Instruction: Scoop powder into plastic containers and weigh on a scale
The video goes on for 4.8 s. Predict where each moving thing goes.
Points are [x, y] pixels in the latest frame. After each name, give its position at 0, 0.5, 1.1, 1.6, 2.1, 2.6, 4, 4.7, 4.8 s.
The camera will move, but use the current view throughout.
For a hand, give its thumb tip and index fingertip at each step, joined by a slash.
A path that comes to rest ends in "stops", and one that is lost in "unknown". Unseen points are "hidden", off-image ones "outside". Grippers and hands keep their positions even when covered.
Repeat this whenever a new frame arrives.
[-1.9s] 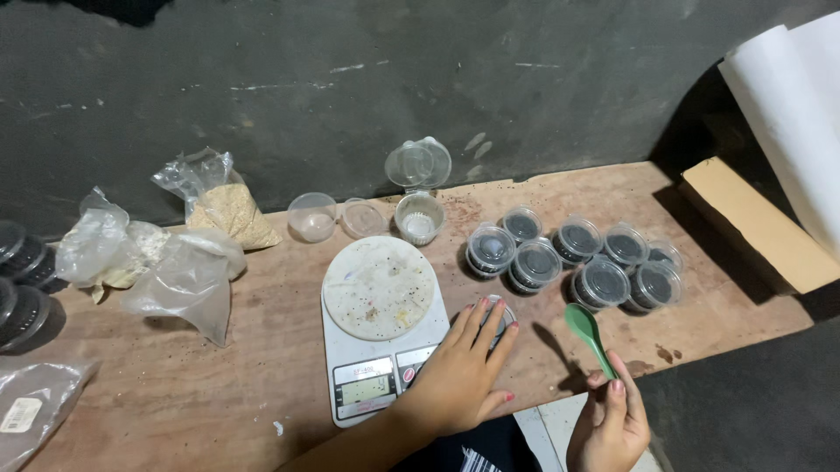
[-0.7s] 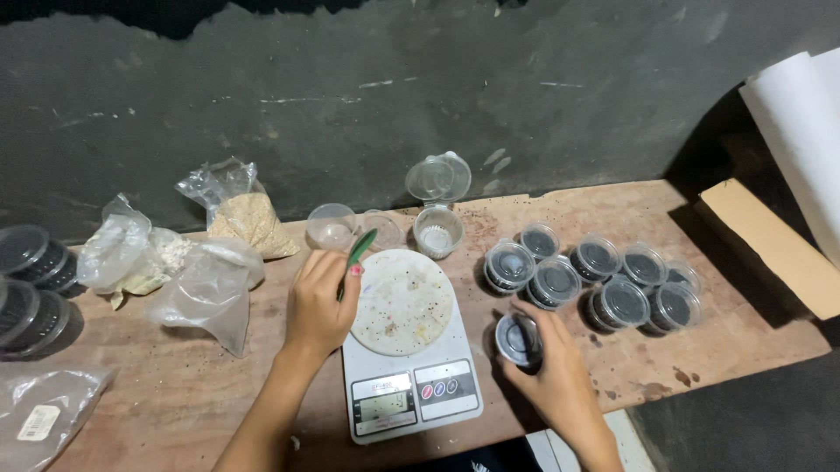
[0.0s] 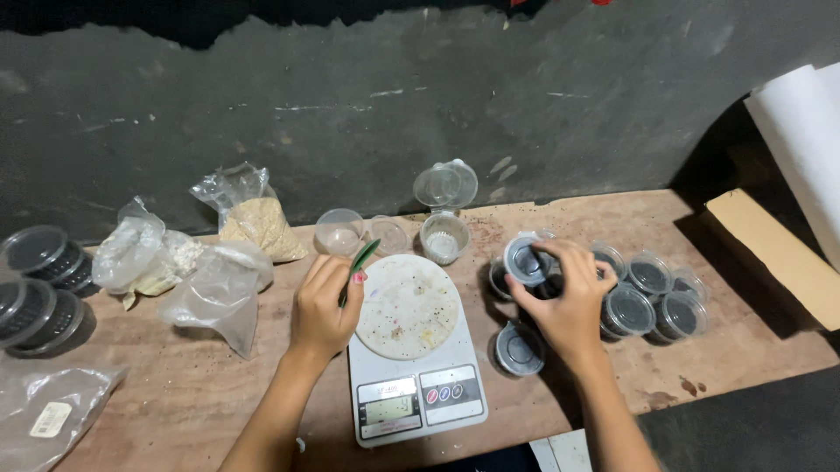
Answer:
lidded cup with dark contents: [530, 260] [547, 282] [555, 279] [561, 278] [558, 278] [511, 268] [508, 186] [509, 194] [509, 194]
lidded cup with dark contents: [504, 278] [504, 278] [504, 278] [504, 278] [504, 278] [504, 278] [499, 205] stops
lidded cup with dark contents: [542, 247] [542, 247] [542, 247] [542, 247] [542, 247] [542, 247] [491, 220] stops
stack of dark lidded cups: [559, 287] [559, 287] [559, 287] [559, 287] [559, 287] [559, 287] [559, 287] [540, 213] [536, 212]
right hand: [510, 276]/[533, 248] [515, 290]/[554, 259] [527, 292]/[574, 290] [537, 294]/[561, 289] [527, 292]/[580, 296] [494, 309]/[509, 246] [495, 220]/[520, 160] [537, 241]/[545, 191] [533, 237]/[539, 189]

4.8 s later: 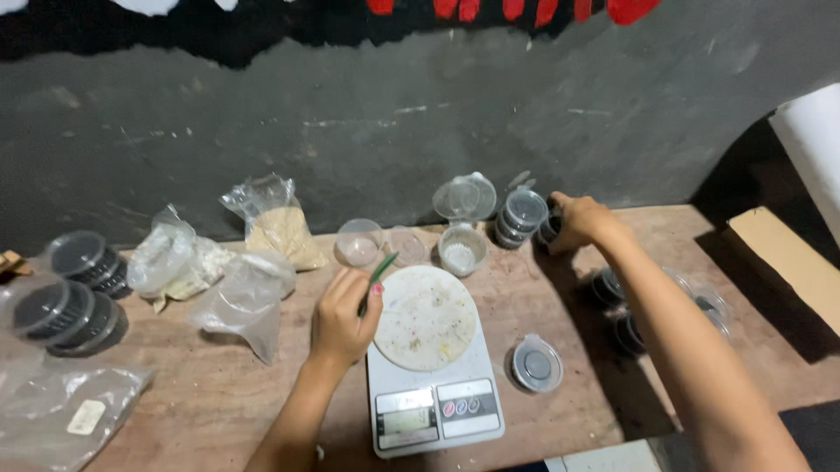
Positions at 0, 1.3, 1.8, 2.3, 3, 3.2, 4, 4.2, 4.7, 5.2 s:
stack of dark lidded cups: [605, 287] [562, 196] [569, 196] stops
stack of dark lidded cups: [654, 298] [654, 298] [668, 295] [666, 297] [594, 230] [585, 227] [588, 219] stops
stack of dark lidded cups: [629, 333] [629, 333] [629, 333] [629, 333] [629, 333] [629, 333] [632, 307] [634, 209] [609, 192] [609, 188]
right hand: [548, 253]/[554, 204] [557, 239]/[561, 174] [638, 289]/[648, 270] [645, 294]/[655, 269] [579, 200]/[607, 233] [593, 191]/[614, 219] [641, 338]/[618, 280] [615, 242]/[625, 192] [608, 225]/[634, 176] [643, 222]/[657, 202]

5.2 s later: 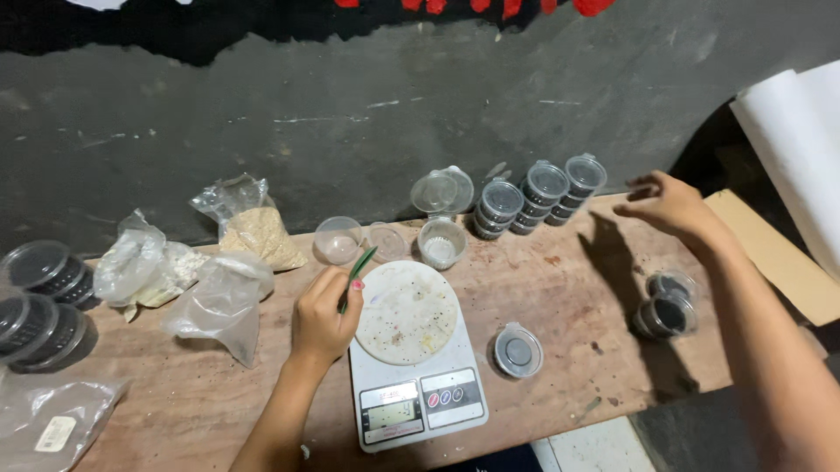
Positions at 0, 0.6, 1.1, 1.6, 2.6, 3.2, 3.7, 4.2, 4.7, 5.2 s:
green plastic spoon: [358, 267] [357, 268] [354, 264] [355, 266] [355, 266] [353, 266] [351, 266] [354, 268] [354, 272] [442, 241]
lidded cup with dark contents: [517, 351] [517, 351] [517, 351] [517, 351] [517, 351] [517, 351] [517, 351] [524, 340] [548, 244] [551, 243]
lidded cup with dark contents: [671, 312] [647, 312] [531, 200] [521, 172] [543, 246] [510, 251] stops
lidded cup with dark contents: [652, 324] [632, 320] [517, 213] [506, 186] stops
lidded cup with dark contents: [671, 285] [671, 285] [671, 285] [671, 285] [671, 285] [669, 284] [551, 253] [544, 260] stops
left hand: [353, 282]/[352, 298] [351, 281]/[351, 296] [350, 278]/[352, 294] [351, 278]/[355, 292] [352, 279]/[354, 294] [347, 280]/[353, 293] [347, 278]/[352, 296] [350, 280]/[353, 296] [349, 279]/[353, 281] [438, 256]/[445, 243]
right hand: [616, 208]/[629, 188] [626, 336]/[644, 286] [511, 225]/[526, 173] [500, 200]/[517, 155] [524, 259]/[541, 231] [643, 281]/[672, 261] [537, 265]/[552, 230] [511, 368]/[525, 313] [527, 261]/[568, 219] [432, 270]/[441, 232]

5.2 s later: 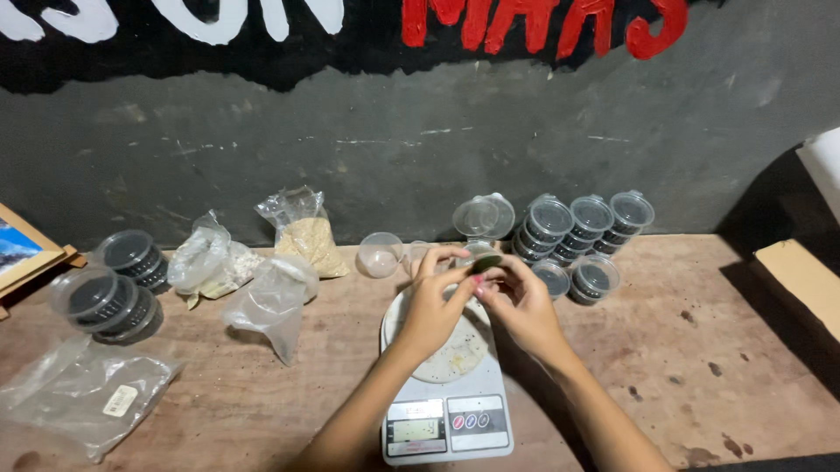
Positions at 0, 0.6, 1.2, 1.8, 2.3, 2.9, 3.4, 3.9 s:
green plastic spoon: [483, 265] [509, 245] [475, 263] [483, 261] [503, 252] [492, 249] [503, 251] [512, 250]
empty clear cup with hinged lid: [479, 269] [479, 269] [480, 267] [481, 272] [483, 273] [469, 280] [469, 281] [480, 289]
empty clear cup with hinged lid: [480, 249] [480, 249] [481, 261] [482, 267] [484, 266] [466, 274] [466, 274] [476, 282]
left hand: [478, 279]/[486, 267] [459, 293]/[461, 280] [464, 295]/[465, 279] [462, 297]/[469, 280] [478, 295]/[467, 259] [477, 298]/[465, 250] [476, 300]/[469, 252] [487, 307]/[481, 260]
right hand: [470, 292]/[482, 255] [516, 283]/[498, 279] [486, 288]/[482, 284] [487, 286]/[488, 284] [506, 274]/[504, 277] [491, 286]/[482, 272] [485, 294]/[479, 279] [500, 295]/[496, 282]

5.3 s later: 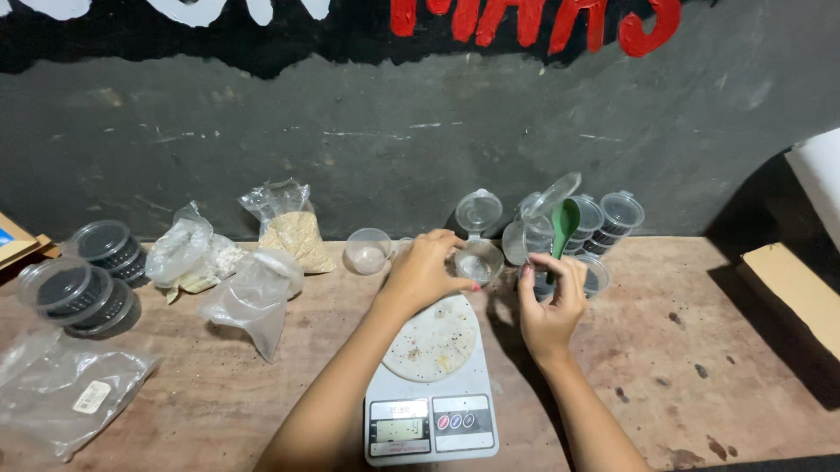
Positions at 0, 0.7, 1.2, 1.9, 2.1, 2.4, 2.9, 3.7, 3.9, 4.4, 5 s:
green plastic spoon: [562, 229] [496, 305] [501, 308] [508, 305] [514, 308] [513, 292] [511, 297] [512, 305] [527, 285] [510, 293] [506, 289]
empty clear cup with hinged lid: [528, 243] [506, 328] [503, 332] [501, 327] [500, 327] [505, 309] [503, 313] [500, 330] [508, 309] [496, 317] [496, 320]
left hand: [474, 291]/[463, 249] [386, 289]/[376, 256] [381, 289]/[379, 265] [379, 290]/[379, 271] [378, 290]/[380, 273] [377, 290]/[380, 273] [376, 290]/[379, 273] [372, 289]/[378, 273] stops
right hand: [529, 263]/[533, 256] [495, 356]/[492, 336] [499, 369]/[491, 334] [503, 362]/[499, 336] [510, 365]/[503, 339] [517, 342]/[508, 327] [517, 345]/[510, 333] [535, 357]/[516, 346] [531, 337]/[522, 322] [527, 345]/[510, 331] [509, 347]/[500, 320]

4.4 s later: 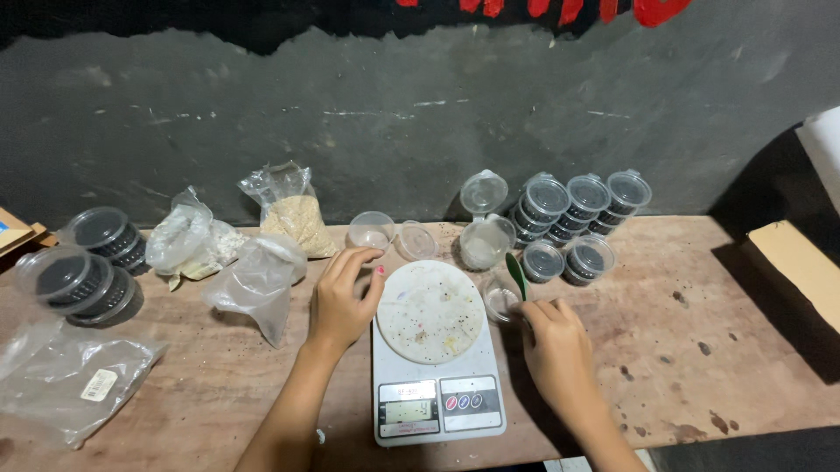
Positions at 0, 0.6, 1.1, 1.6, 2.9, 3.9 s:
green plastic spoon: [517, 275] [514, 271] [531, 269] [552, 289] [597, 320] [594, 339]
plastic bag of tan powder: [294, 220] [294, 220] [294, 220] [294, 220] [315, 211] [543, 389]
crumpled clear plastic bag: [259, 283] [259, 283] [259, 283] [259, 283] [211, 278] [229, 283]
left hand: [375, 270]/[381, 254] [376, 271]/[381, 256] [372, 270]/[379, 252] [321, 236]/[238, 207] [348, 229]/[282, 213] [566, 441]/[523, 378]
right hand: [534, 327]/[517, 312] [516, 328]/[507, 302] [510, 328]/[509, 300] [524, 345]/[526, 317] [574, 365]/[570, 348] [525, 453]/[563, 366]

